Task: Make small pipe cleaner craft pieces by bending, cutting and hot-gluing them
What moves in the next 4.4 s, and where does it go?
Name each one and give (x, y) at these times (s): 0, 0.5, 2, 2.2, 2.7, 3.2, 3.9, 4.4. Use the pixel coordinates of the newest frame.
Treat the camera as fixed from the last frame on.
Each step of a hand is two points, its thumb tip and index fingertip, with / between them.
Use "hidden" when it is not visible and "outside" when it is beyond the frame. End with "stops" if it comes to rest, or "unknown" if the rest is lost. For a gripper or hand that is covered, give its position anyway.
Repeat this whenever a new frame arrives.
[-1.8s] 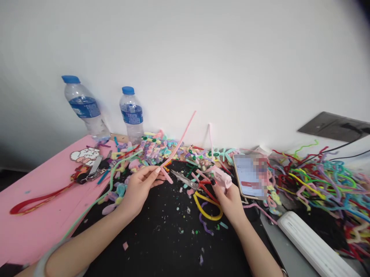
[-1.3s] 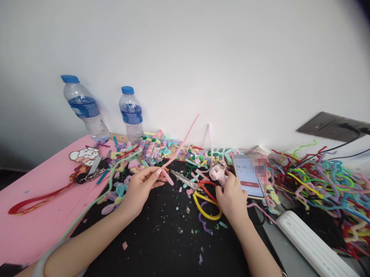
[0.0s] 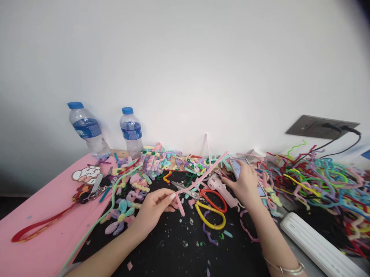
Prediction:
pink pipe cleaner: (198, 182) (206, 201) (204, 190) (202, 192) (199, 193) (201, 195) (205, 194) (207, 191)
left hand: (175, 194)/(178, 200) (182, 204)/(184, 209) (186, 178)/(186, 183) (183, 180)/(183, 184) (183, 180)/(184, 185) (183, 180)/(184, 185) (183, 181)/(184, 186) (185, 183)/(184, 182)
right hand: (223, 177)/(234, 162) (199, 198)/(197, 201) (196, 186)/(192, 185) (195, 189)/(190, 189) (193, 189)/(187, 188) (192, 190)/(186, 188) (193, 190)/(188, 187) (195, 189)/(190, 186)

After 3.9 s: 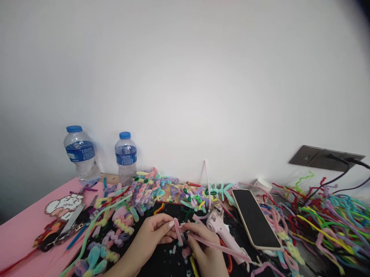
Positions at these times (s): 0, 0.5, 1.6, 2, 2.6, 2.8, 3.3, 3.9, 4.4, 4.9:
pink pipe cleaner: (203, 241) (205, 236) (204, 231) (204, 230) (204, 233) (204, 233) (206, 230) (205, 227) stops
left hand: (177, 220)/(178, 227) (178, 224)/(178, 221) (178, 230)/(177, 231) (175, 225)/(175, 226) (176, 222)/(173, 225) (177, 226)/(174, 227) (181, 230)/(177, 230) (180, 227)/(179, 229) (178, 222)/(178, 224) (178, 224)/(179, 220)
right hand: (188, 235)/(182, 230) (190, 232)/(184, 228) (192, 226)/(188, 229) (192, 226)/(189, 227) (189, 232)/(188, 230) (188, 232)/(188, 231) (189, 230)/(189, 230) (189, 229)/(189, 228) stops

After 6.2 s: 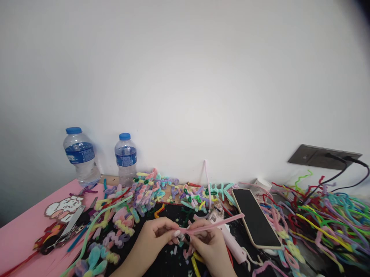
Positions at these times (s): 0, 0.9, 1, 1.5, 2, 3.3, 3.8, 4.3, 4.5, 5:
left hand: (179, 230)/(180, 232) (183, 233)/(183, 236) (183, 233)/(183, 236) (184, 231)/(180, 238) (184, 236)/(182, 240) (180, 240)/(178, 253) (183, 236)/(181, 246) (181, 237)/(177, 251) (179, 238)/(176, 251) (185, 242)/(188, 245)
right hand: (186, 236)/(188, 232) (190, 228)/(191, 234) (190, 228)/(192, 234) (191, 225)/(193, 233) (189, 229)/(193, 238) (187, 230)/(189, 240) (190, 228)/(193, 238) (190, 228)/(193, 238) (190, 228)/(193, 238) (191, 226)/(192, 232)

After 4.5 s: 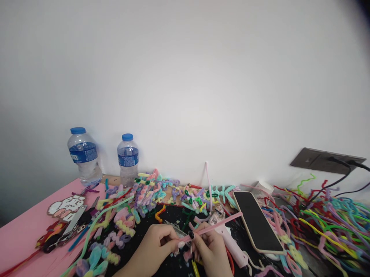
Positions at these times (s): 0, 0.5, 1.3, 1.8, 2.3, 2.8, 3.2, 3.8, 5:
pink pipe cleaner: (206, 229) (205, 226) (205, 227) (203, 231) (197, 235) (195, 244) (192, 240) (193, 242) (196, 230)
left hand: (180, 240)/(177, 253) (186, 244)/(188, 248) (180, 235)/(178, 248) (178, 228)/(174, 243) (185, 239)/(182, 249) (184, 234)/(183, 254) (183, 232)/(181, 250) (180, 229)/(180, 228) (180, 225)/(172, 231)
right hand: (191, 230)/(194, 241) (192, 228)/(193, 234) (203, 222)/(202, 227) (199, 226)/(197, 237) (191, 233)/(188, 235) (190, 240)/(182, 240) (188, 238)/(179, 232) (188, 237)/(178, 234) (193, 227)/(194, 233)

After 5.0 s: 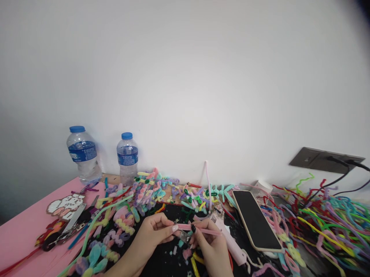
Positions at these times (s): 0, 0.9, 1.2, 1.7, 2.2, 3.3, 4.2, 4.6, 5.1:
pink pipe cleaner: (195, 229) (196, 232) (195, 232) (193, 234) (192, 233) (192, 233) (187, 223) (177, 205) (175, 205)
left hand: (180, 223)/(171, 229) (181, 229)/(176, 229) (182, 234)/(178, 234) (181, 248)/(184, 248) (181, 247)/(185, 242) (179, 235)/(180, 229) (181, 231)/(175, 229) (173, 214)/(170, 215) (172, 216)/(172, 213)
right hand: (192, 225)/(193, 232) (190, 228)/(192, 241) (191, 227)/(192, 233) (192, 230)/(192, 238) (191, 227)/(193, 233) (192, 227)/(198, 239) (197, 223)/(197, 232) (218, 216)/(215, 212) (227, 237)/(224, 225)

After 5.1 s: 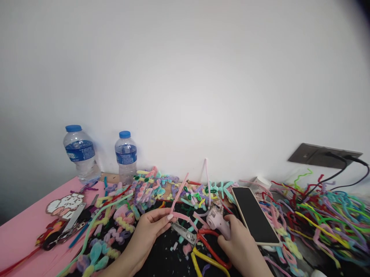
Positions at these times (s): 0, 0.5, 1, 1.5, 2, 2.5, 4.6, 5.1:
pink pipe cleaner: (175, 202) (179, 209) (182, 215) (183, 215) (182, 213) (181, 210) (175, 202) (175, 202)
pale pink hot glue gun: (220, 222) (226, 223) (215, 231) (214, 231) (215, 229) (215, 229) hidden hidden
left hand: (172, 214)/(173, 211) (177, 218)/(174, 211) (178, 224)/(177, 213) (177, 225)/(177, 214) (176, 223)/(177, 212) (175, 220)/(175, 210) (170, 210)/(168, 204) (170, 210)/(168, 204)
right hand: (227, 233)/(223, 221) (216, 226)/(217, 227) (209, 235)/(211, 236) (207, 236)/(208, 237) stops

